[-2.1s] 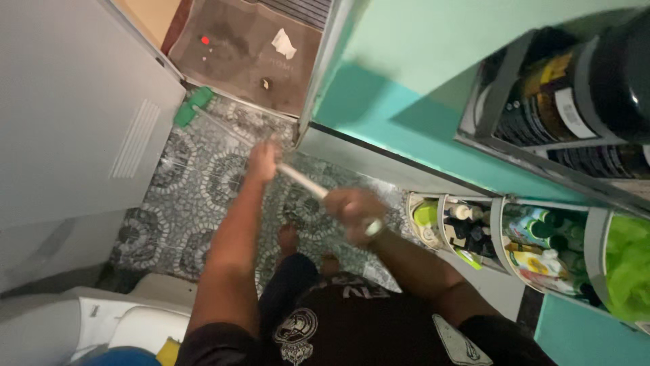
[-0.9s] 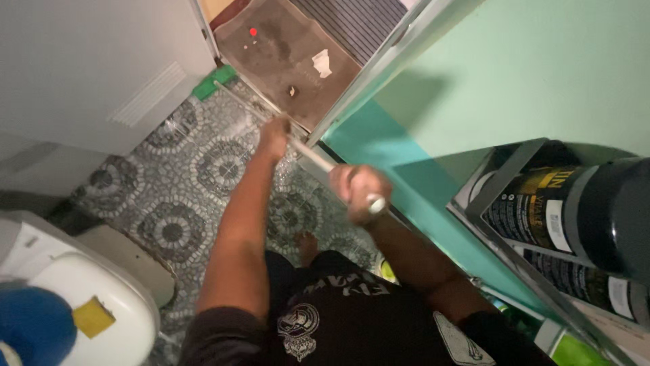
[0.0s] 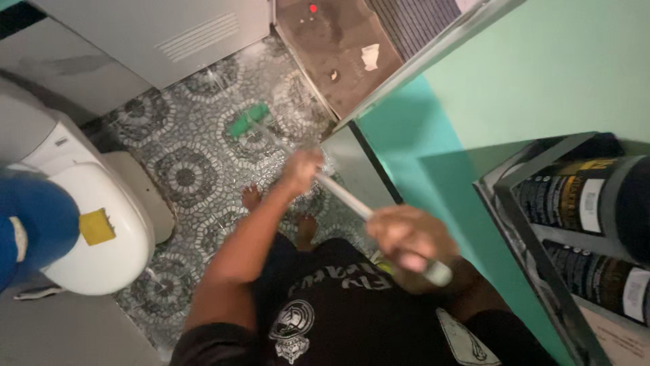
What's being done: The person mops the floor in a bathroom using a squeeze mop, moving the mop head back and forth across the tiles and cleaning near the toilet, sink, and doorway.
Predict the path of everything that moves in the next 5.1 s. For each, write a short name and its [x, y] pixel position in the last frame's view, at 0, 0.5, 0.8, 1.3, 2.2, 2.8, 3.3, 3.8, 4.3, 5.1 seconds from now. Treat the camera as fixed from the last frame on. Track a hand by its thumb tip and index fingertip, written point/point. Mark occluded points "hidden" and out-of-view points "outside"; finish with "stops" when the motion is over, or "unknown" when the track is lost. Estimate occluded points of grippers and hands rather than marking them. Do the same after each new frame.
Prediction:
long-handled mop with green head: [292, 155] [289, 194] [201, 175] [170, 143] [73, 73] [130, 130] [105, 90] [149, 157] [214, 214] [164, 172]
left hand: [315, 162]/[318, 162] [312, 188]/[313, 187] [232, 161]/[237, 170] [225, 136]/[230, 143] [145, 66]/[156, 68] [170, 152]/[187, 154] [151, 71]/[155, 75] [174, 135]/[186, 136] [218, 203]/[227, 198] [161, 142]/[174, 141]
right hand: [403, 255]/[395, 254] [423, 283]/[430, 283] [278, 214]/[277, 217] [248, 175]/[257, 180] outside/[109, 15] outside outside [34, 8]/[43, 24] [101, 105]/[99, 128] [63, 26]/[86, 35]

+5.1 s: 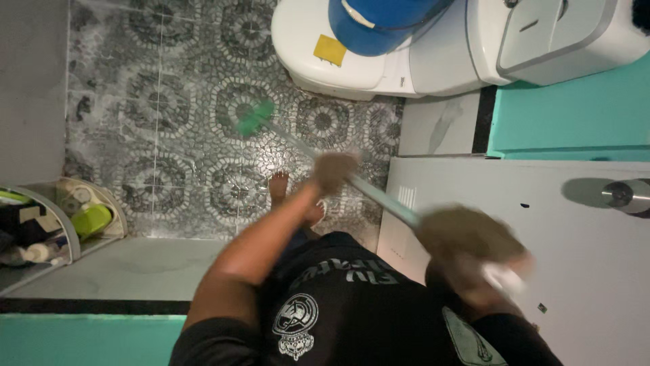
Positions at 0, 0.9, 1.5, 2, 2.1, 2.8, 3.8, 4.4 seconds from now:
long-handled mop with green head: [321, 162] [325, 126] [318, 132] [292, 99] [302, 111] [261, 62] [230, 14] [220, 13]
left hand: [349, 160]/[343, 168] [340, 125]/[335, 143] [334, 130]/[330, 147] [309, 105]/[311, 120] [319, 114]/[319, 127] [300, 97]/[303, 95] [265, 52]/[262, 61] [250, 40]/[251, 54]
right hand: [430, 234]/[420, 235] [425, 222]/[409, 224] [389, 246]/[389, 226] [357, 210]/[347, 189] [367, 213]/[355, 188] [313, 110]/[301, 126] [232, 79]/[233, 84] [229, 77]/[226, 91]

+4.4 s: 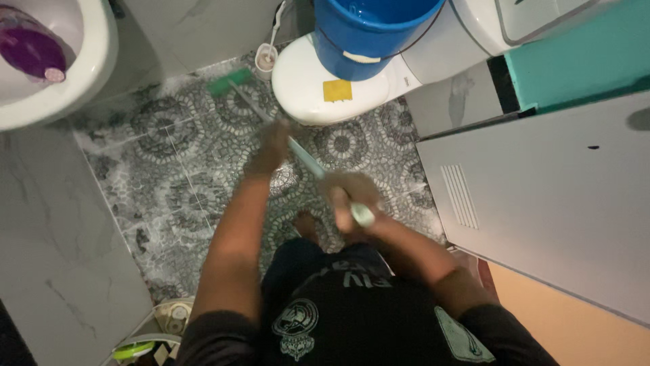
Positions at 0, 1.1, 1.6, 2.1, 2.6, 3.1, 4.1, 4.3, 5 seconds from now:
long-handled mop with green head: [274, 128] [261, 159] [227, 135] [236, 128] [245, 116] [146, 158] [226, 174] [323, 224] [421, 232]
left hand: [288, 127]/[292, 137] [287, 159]/[289, 162] [249, 131]/[251, 131] [264, 142]/[262, 142] [273, 130]/[270, 130] [190, 170]/[185, 170] [271, 172]/[269, 173] [349, 210]/[342, 221] [399, 248]/[401, 244]
right hand: [336, 188]/[331, 195] [336, 225]/[340, 225] [279, 212]/[274, 207] [255, 235]/[258, 227] [244, 225]/[255, 222] [146, 285]/[167, 273] [295, 265]/[292, 266] outside/[379, 355] outside

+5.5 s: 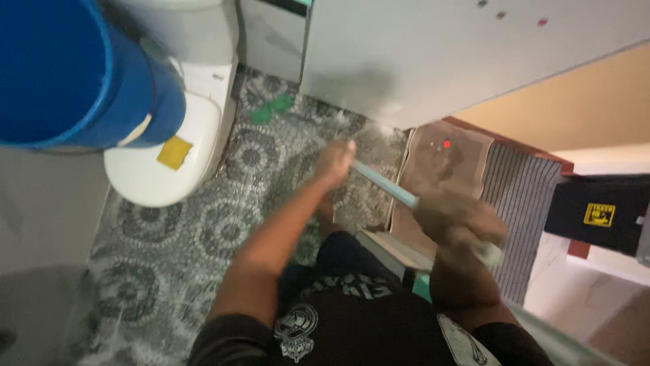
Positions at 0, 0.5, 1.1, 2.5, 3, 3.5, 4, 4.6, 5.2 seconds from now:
long-handled mop with green head: [331, 149] [301, 99] [335, 84] [341, 85] [329, 93] [353, 79] [376, 79] [381, 104] [387, 101]
left hand: [348, 146]/[343, 157] [308, 110]/[311, 110] [336, 95]/[339, 101] [350, 93]/[342, 102] [331, 98]/[323, 94] [354, 81]/[345, 78] [366, 86]/[366, 91] [356, 106]/[363, 114] [371, 101]/[372, 110]
right hand: [413, 218]/[407, 213] [405, 141]/[401, 153] [481, 116]/[464, 134] [438, 107]/[435, 117] [402, 115]/[401, 112] [432, 88]/[422, 95] [476, 104]/[479, 114] [484, 161]/[495, 153] [509, 139]/[512, 138]

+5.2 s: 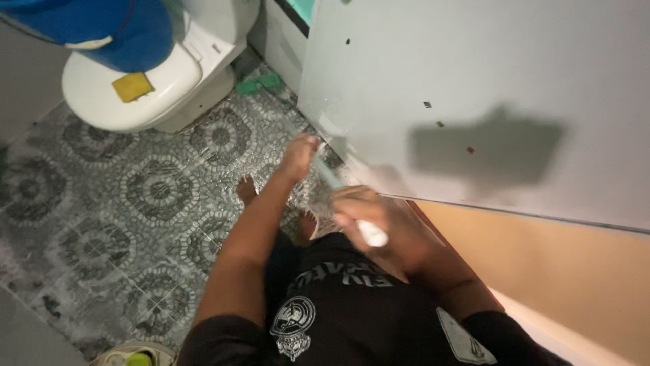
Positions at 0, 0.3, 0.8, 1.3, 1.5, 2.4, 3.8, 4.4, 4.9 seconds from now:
long-handled mop with green head: [305, 145] [278, 184] [256, 190] [182, 196] [142, 225] [38, 307] outside outside outside
left hand: [315, 143]/[317, 152] [303, 177]/[301, 185] [291, 176]/[292, 191] [233, 187]/[234, 185] [203, 197]/[210, 197] [105, 268]/[108, 263] [16, 214]/[29, 208] outside outside
right hand: [342, 230]/[352, 232] [375, 246]/[378, 245] [387, 221]/[382, 224] [248, 142]/[247, 145] [169, 151]/[175, 157] [27, 248]/[25, 254] outside outside outside

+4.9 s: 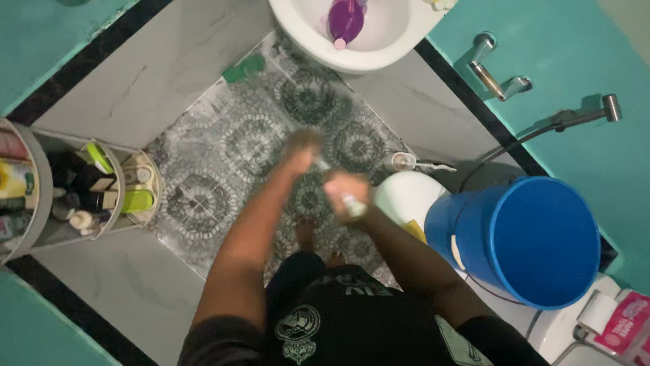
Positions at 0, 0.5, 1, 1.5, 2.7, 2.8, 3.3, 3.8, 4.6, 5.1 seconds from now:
long-handled mop with green head: [297, 136] [344, 146] [372, 124] [353, 99] [266, 136] [303, 139] [245, 154] [276, 116] [259, 140] [195, 197]
left hand: [322, 145]/[319, 148] [375, 156]/[372, 156] [398, 142]/[394, 149] [373, 103]/[366, 127] [289, 122]/[292, 125] [328, 121]/[330, 134] [263, 138]/[269, 148] [304, 110]/[306, 127] [286, 134]/[286, 147] [216, 181]/[231, 188]
right hand: [327, 197]/[334, 203] [402, 202]/[396, 203] [500, 172]/[468, 178] [438, 120]/[421, 132] [358, 126]/[357, 127] [405, 104]/[400, 111] [327, 157]/[341, 159] [297, 199]/[313, 198] [246, 252]/[267, 239] [244, 286]/[269, 272]

